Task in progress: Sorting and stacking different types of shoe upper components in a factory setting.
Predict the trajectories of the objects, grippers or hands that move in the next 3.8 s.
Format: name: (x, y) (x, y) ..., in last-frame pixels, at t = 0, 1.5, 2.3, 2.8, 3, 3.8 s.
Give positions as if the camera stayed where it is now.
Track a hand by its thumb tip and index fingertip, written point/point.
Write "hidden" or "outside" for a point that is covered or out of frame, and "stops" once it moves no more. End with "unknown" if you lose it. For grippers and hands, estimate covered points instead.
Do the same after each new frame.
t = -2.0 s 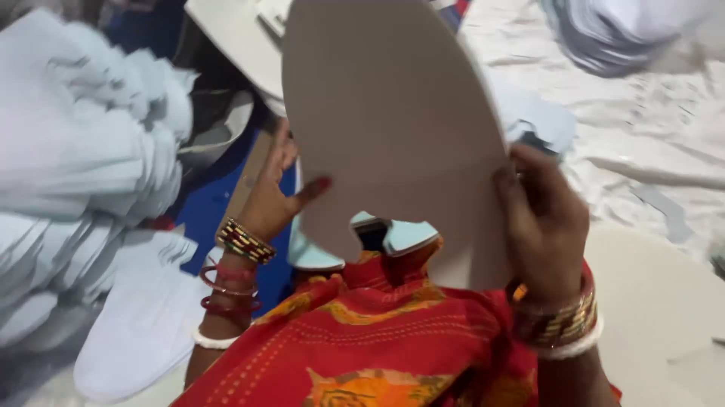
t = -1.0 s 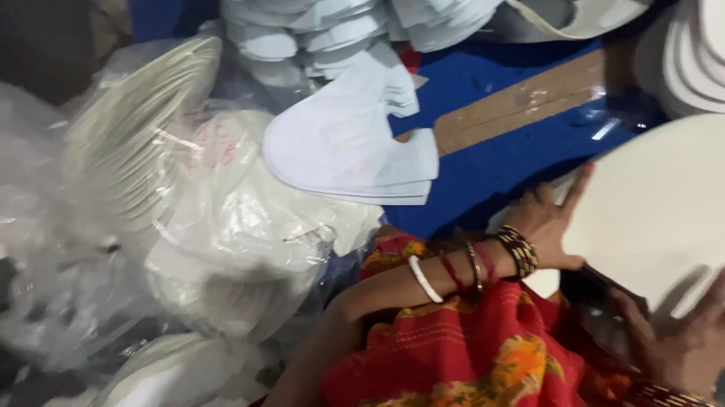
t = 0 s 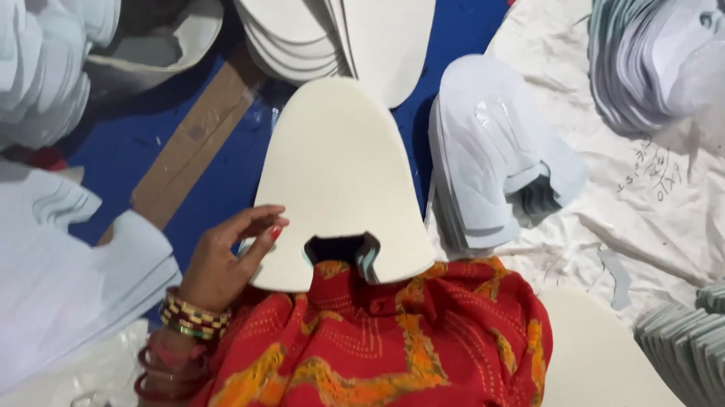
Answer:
teal and white printed shoe upper: (498, 141) hidden (317, 211) (288, 211) (292, 212) (296, 212)
left hand: (274, 236)/(279, 213) (354, 57)/(426, 79) (213, 227)/(242, 217) (219, 249)/(250, 238) (221, 248)/(252, 239) (228, 250)/(258, 243)

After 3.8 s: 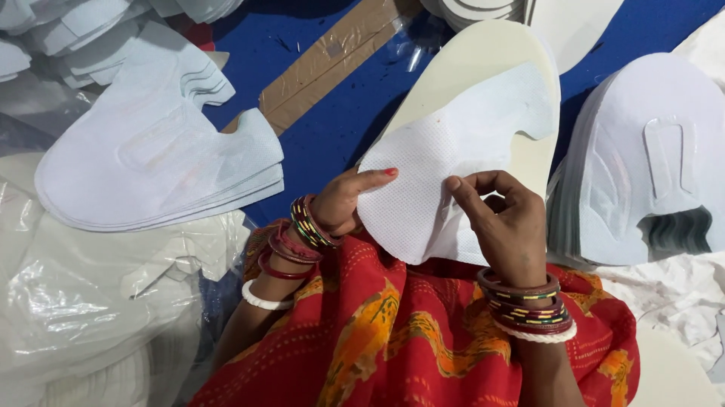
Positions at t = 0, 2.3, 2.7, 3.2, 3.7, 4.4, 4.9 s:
teal and white printed shoe upper: (453, 161) (454, 128) (606, 94) (636, 123) (538, 124) (487, 136) (479, 137)
left hand: (387, 171)/(412, 176) (530, 51)/(554, 58) (606, 56)/(625, 26) (412, 115)/(438, 20) (438, 128)/(440, 96) (434, 167)/(419, 110) (429, 164)/(419, 111)
right hand: (452, 184)/(459, 189) outside (600, 243)/outside outside (591, 195)/(638, 144) (517, 183)/(548, 148) (514, 180)/(545, 144)

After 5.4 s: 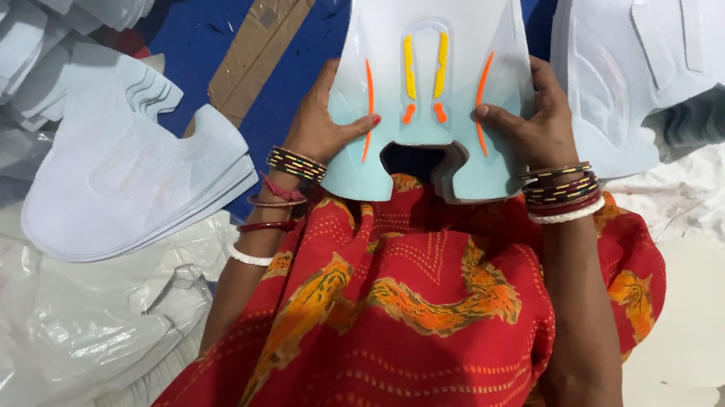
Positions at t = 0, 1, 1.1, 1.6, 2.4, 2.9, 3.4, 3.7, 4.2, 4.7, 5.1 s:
teal and white printed shoe upper: (426, 74) (427, 72) (426, 71) (427, 72) (418, 65) (425, 69) (459, 76) (459, 76) (459, 76) (484, 82) (473, 85)
left hand: (379, 120)/(354, 65) (380, 112)/(348, 51) (380, 114)/(349, 53) (379, 118)/(352, 63) (446, 188)/(449, 121) (441, 171)/(456, 127) (452, 200)/(471, 148) (428, 194)/(442, 137) (374, 137)/(346, 87) (389, 154)/(348, 72) (379, 180)/(374, 142)
right hand: (474, 113)/(506, 62) (475, 105)/(508, 54) (474, 107)/(508, 55) (473, 106)/(506, 55) (492, 155)/(495, 133) (485, 166)/(489, 144) (523, 141)/(538, 123) (454, 199)/(499, 145) (410, 103)/(411, 52) (416, 106)/(416, 55) (416, 107)/(415, 57)

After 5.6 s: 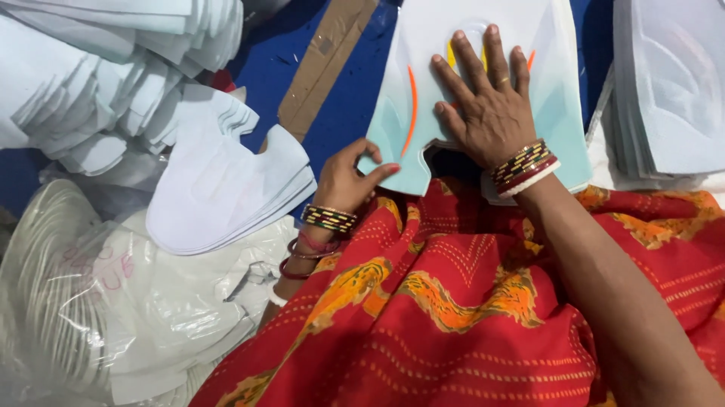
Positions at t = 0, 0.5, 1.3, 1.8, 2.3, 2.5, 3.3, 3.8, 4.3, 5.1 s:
teal and white printed shoe upper: (473, 74) (437, 64) (437, 64) (437, 64) (461, 69) (456, 72) (446, 58) (446, 58) hidden hidden
cream shoe lining piece: outside outside outside outside outside outside outside hidden (410, 62) (406, 44)
left hand: (395, 171)/(374, 160) (440, 169)/(425, 101) (427, 182)/(419, 117) (426, 181)/(419, 123) (401, 60)/(398, 43) (407, 66)/(371, 42) (435, 87)/(422, 15) (409, 104)/(397, 10) (391, 140)/(338, 73) (389, 126)/(321, 68)
right hand: (438, 106)/(436, 57) (438, 96)/(431, 48) (385, 36)/outside (387, 87)/(381, 30) (517, 50)/(570, 32) (538, 49)/(573, 39) outside outside (498, 68)/(530, 31) outside

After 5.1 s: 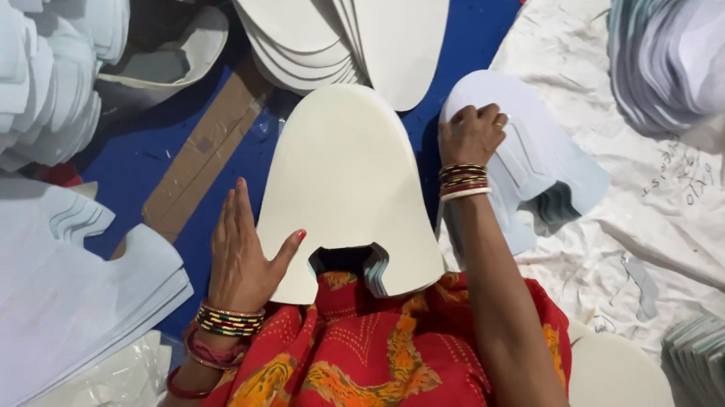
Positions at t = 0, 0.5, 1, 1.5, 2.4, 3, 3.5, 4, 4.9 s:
teal and white printed shoe upper: (515, 156) (510, 148) (586, 159) (633, 214) (4, 301) (67, 274) (58, 269) (85, 256) (296, 194)
clear tape backing strip: hidden hidden hidden hidden (337, 171) (331, 172) (328, 170) (327, 174) (411, 156)
left hand: (305, 236)/(235, 181) (350, 202)/(333, 153) (443, 183)/(448, 163) (359, 136)/(383, 125) (276, 213)/(289, 193) (277, 212)/(290, 192) (280, 213)/(293, 194) (279, 216)/(292, 196) (262, 217)/(275, 193)
right hand: (442, 127)/(456, 123) (453, 118)/(460, 123) (638, 192)/(626, 175) (609, 215)/(622, 189) (300, 203)/(317, 192) (310, 198)/(319, 194) (309, 186)/(328, 194) (320, 186)/(330, 186) (438, 163)/(439, 168)

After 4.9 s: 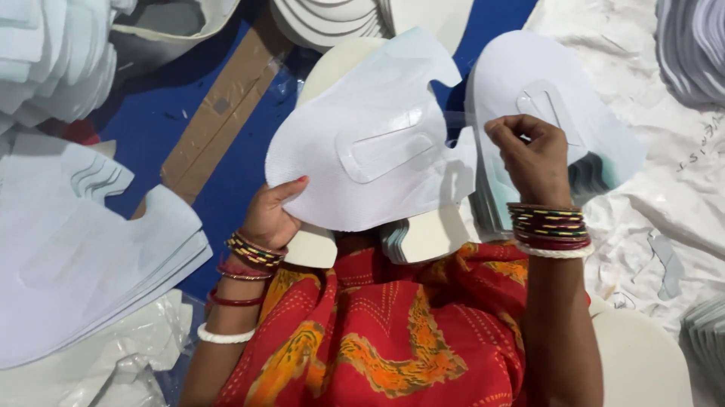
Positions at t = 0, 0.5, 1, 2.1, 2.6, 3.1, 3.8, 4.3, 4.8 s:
teal and white printed shoe upper: (374, 141) (347, 132) hidden hidden hidden (455, 137) (370, 154) stops
clear tape backing strip: (462, 119) (685, 249) hidden hidden hidden hidden hidden hidden hidden
left hand: (303, 179)/(315, 156) (284, 174)/(284, 175) unknown
right hand: (492, 126)/(492, 132) (719, 269)/(714, 270) outside unknown

